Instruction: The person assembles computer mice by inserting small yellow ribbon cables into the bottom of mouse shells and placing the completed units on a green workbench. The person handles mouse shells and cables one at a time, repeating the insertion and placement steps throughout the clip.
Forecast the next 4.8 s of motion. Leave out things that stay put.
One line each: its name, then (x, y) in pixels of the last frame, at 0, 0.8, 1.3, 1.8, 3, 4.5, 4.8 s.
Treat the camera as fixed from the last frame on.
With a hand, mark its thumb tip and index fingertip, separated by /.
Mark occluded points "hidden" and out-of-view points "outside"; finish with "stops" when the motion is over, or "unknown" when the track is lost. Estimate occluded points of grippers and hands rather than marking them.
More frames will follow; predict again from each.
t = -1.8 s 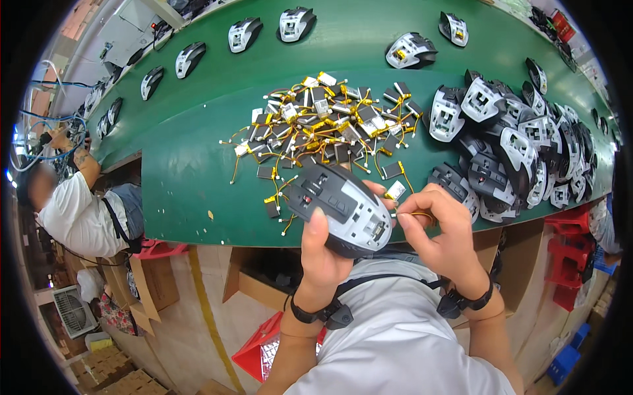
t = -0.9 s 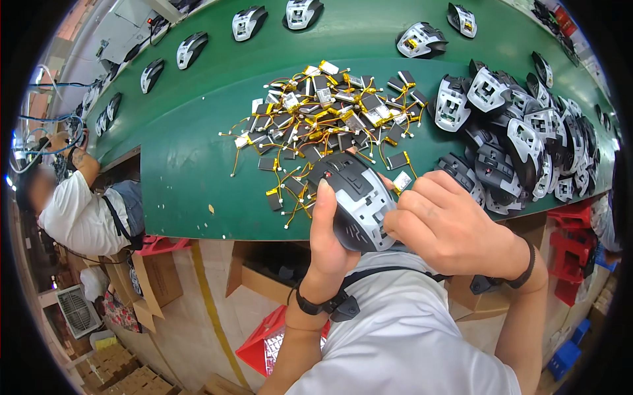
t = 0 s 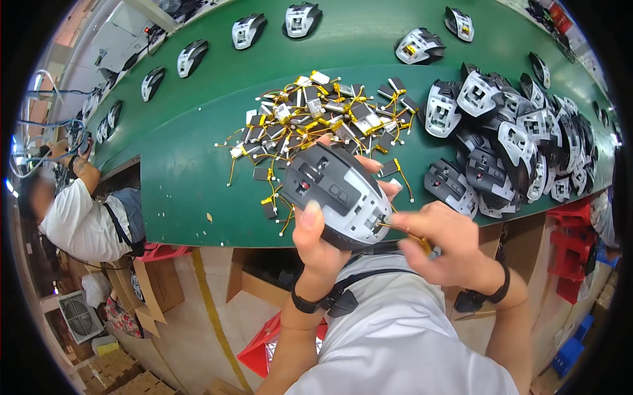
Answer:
black and silver mouse shell: (338, 197) (337, 232) (334, 202) (333, 192) (358, 192) (340, 184) (352, 180)
small battery with yellow cable: (425, 244) (429, 224) (431, 212) (391, 210) (384, 222) (369, 202) (376, 201)
left hand: (306, 204)/(323, 137) (336, 297)/(327, 164) (297, 211)/(328, 146) (293, 187)/(325, 145) (327, 182)/(365, 148) (300, 178)/(334, 134) (308, 170)/(347, 134)
right hand: (405, 239)/(402, 214) (383, 247)/(372, 236) (418, 223)/(414, 194) (378, 223)/(389, 204) (404, 232)/(404, 223) (400, 223)/(388, 210) (402, 223)/(390, 210)

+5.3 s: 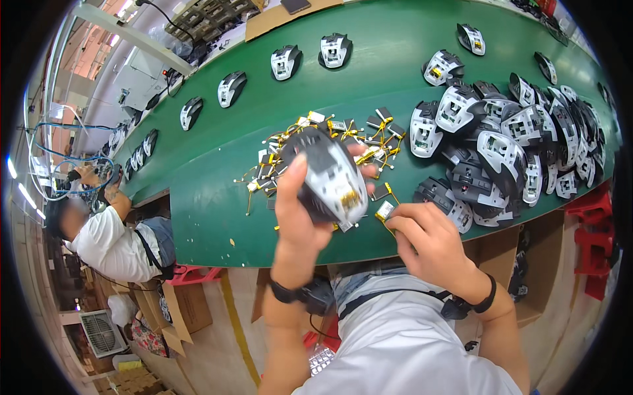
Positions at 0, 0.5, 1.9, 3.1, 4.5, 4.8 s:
black and silver mouse shell: (326, 176) (369, 60) (396, 62) stops
small battery with yellow cable: (349, 200) (378, 72) (394, 66) stops
black and silver mouse shell: (334, 50) (334, 50) (299, 230) (329, 267) (343, 221) (341, 220)
small battery with yellow cable: (385, 210) (378, 220) hidden (392, 250) (417, 211) (375, 254)
left hand: (295, 153)/(337, 133) (375, 51)/(362, 54) (289, 256)/(293, 200) (345, 318)/(312, 238) (317, 223)/(337, 187) (316, 215)/(344, 187)
right hand: (402, 238)/(396, 224) (396, 244)/(394, 239) (394, 244)/(391, 239) (365, 251)/(376, 250) (412, 218)/(413, 197) (375, 243)/(372, 223)

